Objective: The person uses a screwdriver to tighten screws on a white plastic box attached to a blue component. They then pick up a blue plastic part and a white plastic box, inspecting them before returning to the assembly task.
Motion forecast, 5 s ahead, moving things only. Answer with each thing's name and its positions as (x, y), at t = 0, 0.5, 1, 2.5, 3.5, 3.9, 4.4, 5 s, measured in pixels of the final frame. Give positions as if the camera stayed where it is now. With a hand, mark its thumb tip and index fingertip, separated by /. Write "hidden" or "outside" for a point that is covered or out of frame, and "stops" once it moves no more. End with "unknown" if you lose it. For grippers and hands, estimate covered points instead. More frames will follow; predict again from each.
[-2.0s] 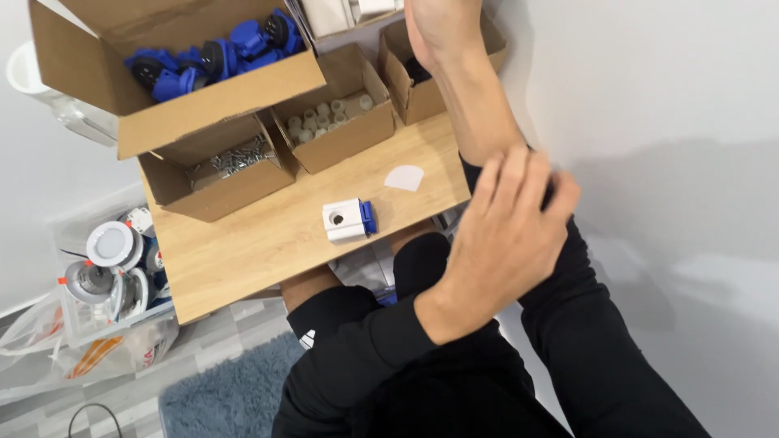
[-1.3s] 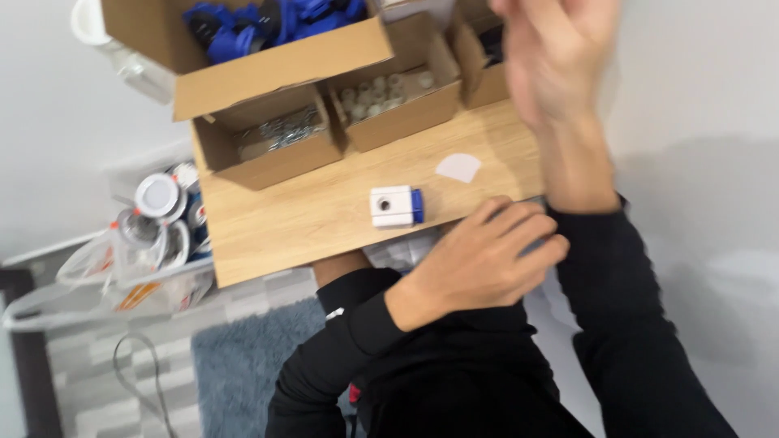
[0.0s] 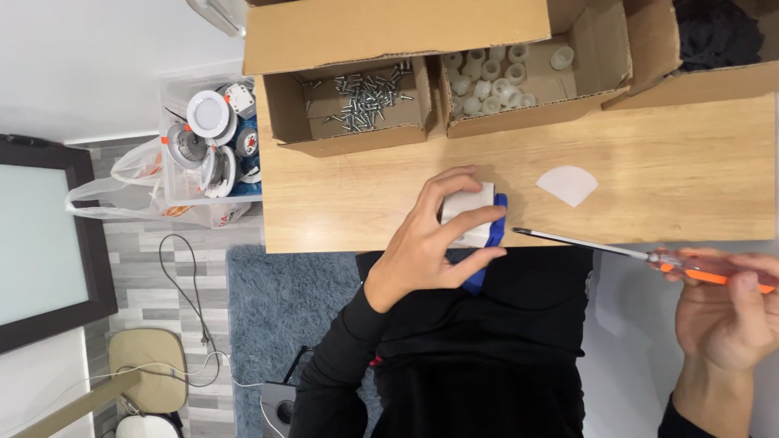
white plastic box with blue socket cover: (475, 217) (474, 217) (471, 216) (471, 219) (472, 224) (473, 232) (485, 235) (485, 250)
orange-handled screwdriver: (657, 259) (638, 259) (629, 259) (610, 266) (612, 258) (611, 257) (606, 251) (603, 236)
left hand: (502, 247)/(499, 212) (501, 243)/(503, 208) (500, 241)/(504, 210) (499, 244)/(503, 214) (503, 250)/(505, 215) (504, 253)/(507, 217) (506, 247)/(514, 220) (497, 251)/(512, 221)
right hand: (745, 274)/(735, 261) (721, 268)/(717, 257) (713, 264)/(700, 256) (674, 271)/(655, 255) (664, 280)/(667, 256) (666, 268)/(665, 253) (667, 254)/(649, 247) (658, 237)/(641, 229)

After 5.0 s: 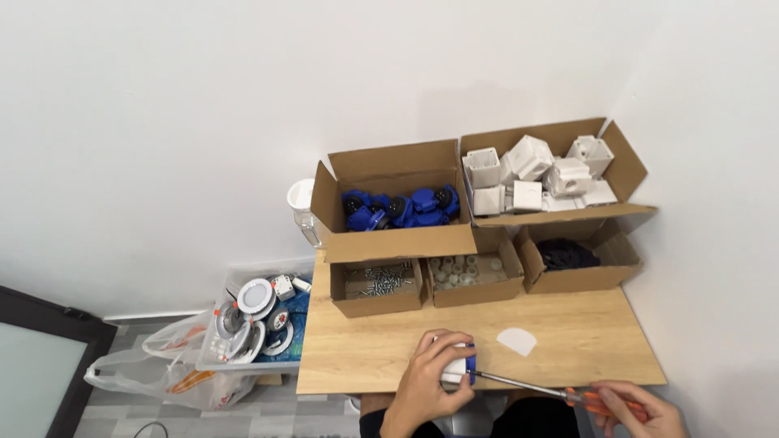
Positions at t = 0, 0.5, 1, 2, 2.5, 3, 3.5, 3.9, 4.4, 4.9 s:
white plastic box with blue socket cover: (456, 365) (454, 361) (453, 358) (447, 361) (439, 360) (440, 360) (447, 360) (447, 357) (451, 351) (448, 345)
orange-handled screwdriver: (565, 394) (564, 393) (566, 392) (570, 391) (575, 406) (576, 401) (582, 391) (578, 383) (585, 382) (584, 389)
left hand: (468, 375)/(474, 352) (464, 374)/(472, 352) (466, 374)/(473, 353) (465, 376)/(469, 354) (457, 378)/(460, 359) (463, 371)/(462, 361) (409, 300)/(404, 295) (439, 336)/(430, 323) (475, 373)/(459, 335) (466, 364)/(453, 343)
right hand: (604, 392)/(592, 388) (610, 392)/(593, 387) (610, 403)/(601, 386) (610, 408)/(604, 389) (618, 425)/(613, 411) (620, 422)/(616, 410) (623, 405)/(623, 393) (621, 401)/(623, 387) (642, 389)/(640, 387) (642, 389)/(645, 389)

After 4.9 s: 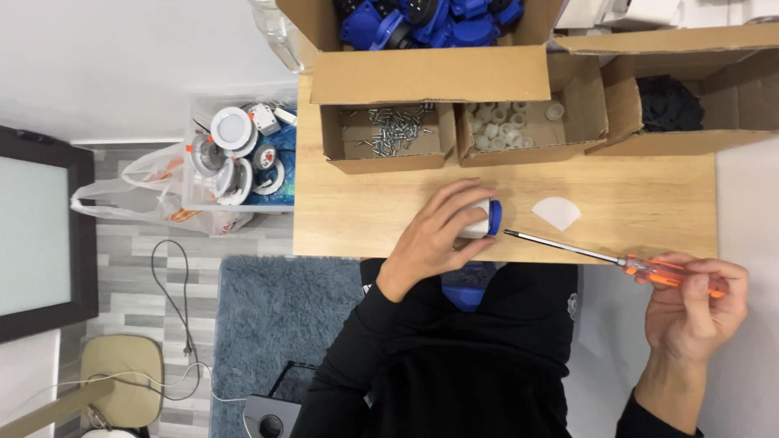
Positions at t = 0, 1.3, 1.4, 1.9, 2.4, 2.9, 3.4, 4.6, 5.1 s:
orange-handled screwdriver: (618, 262) (588, 256) (589, 255) (592, 249) (592, 249) (588, 251) (594, 251) stops
left hand: (498, 240)/(486, 216) (503, 243)/(506, 224) stops
right hand: (693, 272)/(695, 270) (638, 258)/(626, 264) (638, 262)/(628, 259) (640, 268)/(632, 250) (637, 263)/(635, 252) (640, 253)/(625, 246) (631, 271)/(633, 254) (637, 270)/(633, 259) (641, 261)/(631, 256)

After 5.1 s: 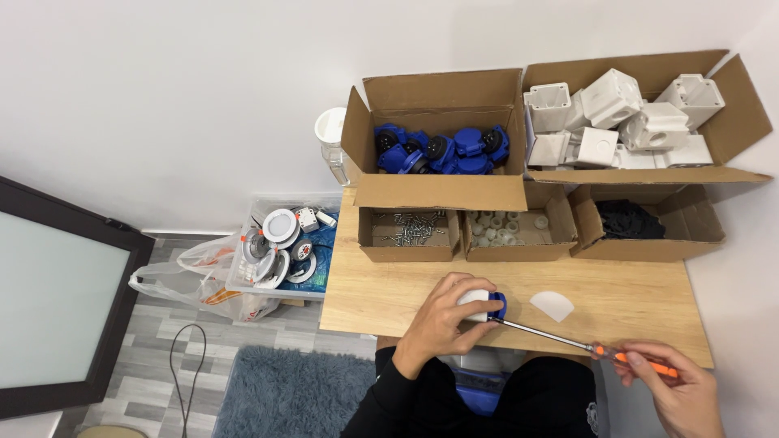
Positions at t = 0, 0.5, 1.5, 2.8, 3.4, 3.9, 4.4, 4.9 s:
orange-handled screwdriver: (590, 349) (590, 348) (589, 342) (594, 352) (630, 340) (638, 336) (617, 353) (608, 362)
left hand: (499, 323)/(500, 306) (496, 323)/(499, 308) (488, 321)/(497, 306) (495, 314)/(493, 304) (440, 263)/(437, 254) (476, 304)/(465, 275) (498, 325)/(489, 290) (495, 325)/(494, 305)
right hand: (633, 357)/(624, 352) (634, 349)/(620, 345) (629, 363)/(634, 344) (646, 371)/(642, 360) (687, 369)/(683, 360) (688, 373)/(691, 361) (687, 364)/(692, 359) (679, 370)/(684, 364)

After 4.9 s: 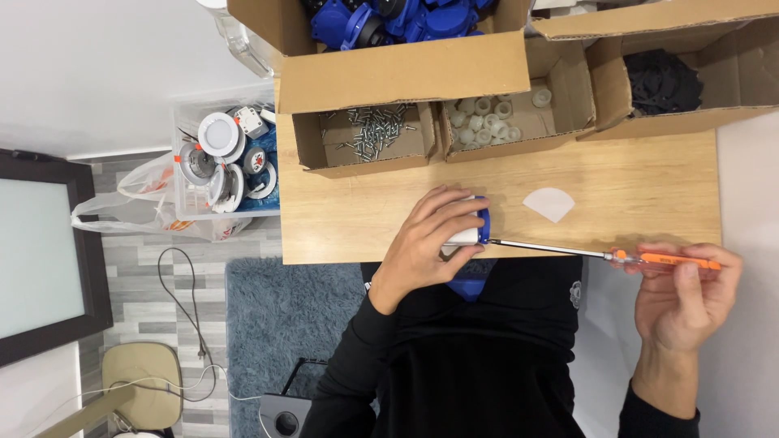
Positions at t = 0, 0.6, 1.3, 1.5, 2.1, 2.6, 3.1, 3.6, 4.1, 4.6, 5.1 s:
orange-handled screwdriver: (606, 255) (595, 255) (585, 255) stops
right hand: (687, 261)/(692, 252) (666, 253)/(662, 253) (641, 273)/(643, 252) (646, 251)/(623, 239) (633, 267)/(631, 246) (628, 269)/(636, 254) (634, 253)/(629, 243) (632, 254)/(624, 242) (620, 269)/(635, 246) (623, 266)/(633, 251) (626, 258)/(627, 248)

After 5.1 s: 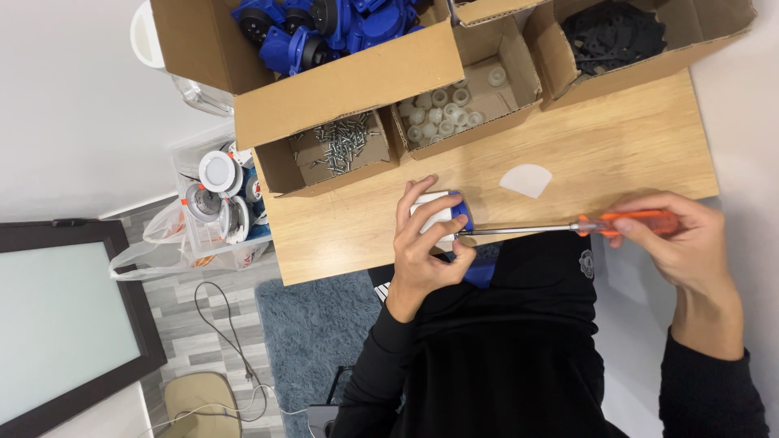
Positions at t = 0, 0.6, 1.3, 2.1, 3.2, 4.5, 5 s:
white plastic box with blue socket cover: (441, 219) (441, 219) (442, 221) (441, 224) (439, 239) (466, 209) (482, 207)
orange-handled screwdriver: (572, 227) (572, 224) (573, 227) (580, 227) (610, 166) (562, 161) (562, 161)
left hand: (453, 236)/(463, 229) (455, 237)/(464, 232) (457, 237)/(467, 232) (463, 234)/(464, 232) (378, 174)/(349, 180) (486, 236)/(482, 173) (513, 243)/(497, 190)
right hand: (619, 223)/(619, 213) (619, 226)/(622, 213) (619, 239)/(619, 218) (635, 233)/(637, 229) (657, 174)/(665, 166) (528, 180)/(531, 164) (502, 174)/(489, 158)

